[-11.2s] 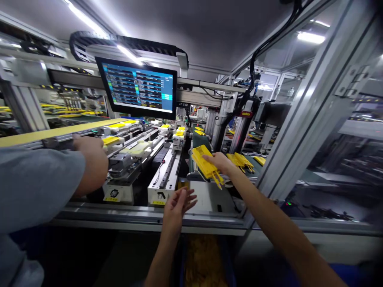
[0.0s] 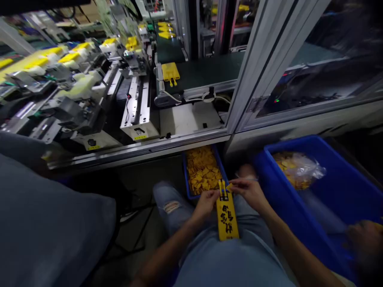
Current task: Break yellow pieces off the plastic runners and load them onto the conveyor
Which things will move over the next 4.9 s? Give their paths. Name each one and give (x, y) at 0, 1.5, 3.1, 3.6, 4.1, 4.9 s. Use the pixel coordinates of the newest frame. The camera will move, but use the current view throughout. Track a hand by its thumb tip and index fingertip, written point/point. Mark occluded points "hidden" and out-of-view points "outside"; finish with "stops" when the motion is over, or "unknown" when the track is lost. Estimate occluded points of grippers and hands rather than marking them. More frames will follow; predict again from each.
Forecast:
yellow power bank shell with cables: (227, 217) (212, 222) (164, 128) (168, 124) stops
yellow power bank shell with cables: (170, 72) (170, 72) (170, 72) (164, 72) (196, 89) (227, 220)
small yellow plastic cover: (230, 187) (217, 213) hidden hidden hidden hidden
left hand: (222, 191)/(224, 199) (214, 220)/(217, 214) (165, 137)/(168, 130) (180, 76)/(170, 82) (199, 102)/(205, 94) (220, 194)/(223, 201)
right hand: (230, 188)/(229, 183) (211, 215)/(220, 214) (209, 181)/(206, 180) unknown

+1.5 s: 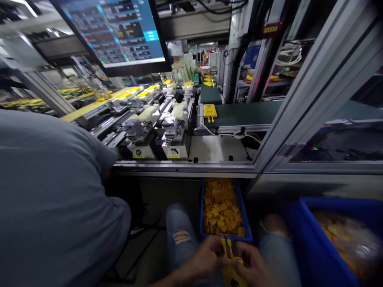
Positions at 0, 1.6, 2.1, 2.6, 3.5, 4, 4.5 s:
yellow power bank shell with cables: (232, 270) (196, 152) (202, 149) stops
yellow power bank shell with cables: (209, 111) (209, 111) (209, 111) (235, 128) (250, 276) (251, 278) (252, 280)
small yellow plastic cover: hidden hidden hidden hidden (248, 231) (245, 246) hidden
left hand: (236, 268)/(238, 261) (196, 159)/(200, 153) (220, 115)/(211, 117) (235, 137)/(241, 132) (244, 237)/(246, 249) (244, 236)/(247, 250) (248, 244)/(249, 254)
right hand: (231, 260)/(241, 264) (229, 218)/(225, 215) unknown

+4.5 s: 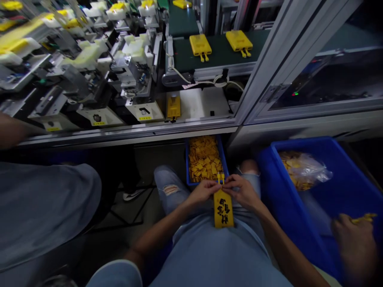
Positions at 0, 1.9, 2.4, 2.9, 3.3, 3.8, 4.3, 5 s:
yellow power bank shell with cables: (223, 209) (164, 108) (166, 107) (169, 105) stops
yellow power bank shell with cables: (238, 41) (238, 41) (195, 38) (222, 69) (212, 174) (220, 207) (220, 208) (214, 214)
small yellow plastic cover: hidden hidden hidden (213, 162) (238, 155) (221, 185) hidden hidden
left hand: (222, 186)/(223, 192) (165, 123)/(168, 119) (209, 49)/(200, 51) (215, 84)/(223, 73) (208, 164)/(203, 160) (218, 182)/(220, 188) (219, 185)/(220, 191) (211, 200)/(214, 196)

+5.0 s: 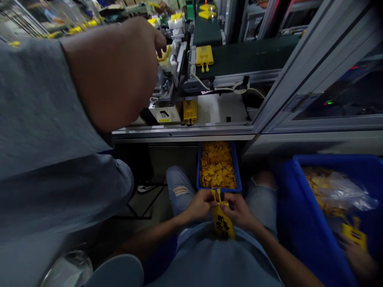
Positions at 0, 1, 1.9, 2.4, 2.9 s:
yellow power bank shell with cables: (223, 222) (189, 109) (187, 106) stops
yellow power bank shell with cables: (204, 56) (204, 56) (198, 50) (243, 81) (237, 203)
small yellow plastic cover: hidden hidden hidden (232, 171) (263, 172)
left hand: (220, 207)/(224, 204) (188, 120)/(192, 115) (220, 60)/(204, 68) (238, 92)/(245, 83) (238, 186)/(232, 183)

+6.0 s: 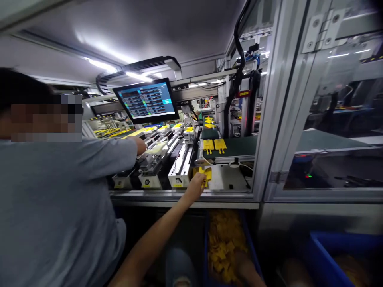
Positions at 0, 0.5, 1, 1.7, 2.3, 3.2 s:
yellow power bank shell with cables: (220, 144) (220, 144) (221, 140) (237, 177) outside outside
small yellow plastic cover: hidden hidden hidden (284, 237) (265, 277) outside
left hand: (204, 185)/(208, 180) (198, 185)/(202, 181) (232, 143)/(225, 146) (239, 177)/(232, 173) (260, 272)/outside outside
right hand: (236, 265)/(230, 260) (239, 265)/(232, 252) (239, 251)/(236, 251) (283, 238)/(283, 233) (269, 280)/(265, 275) outside

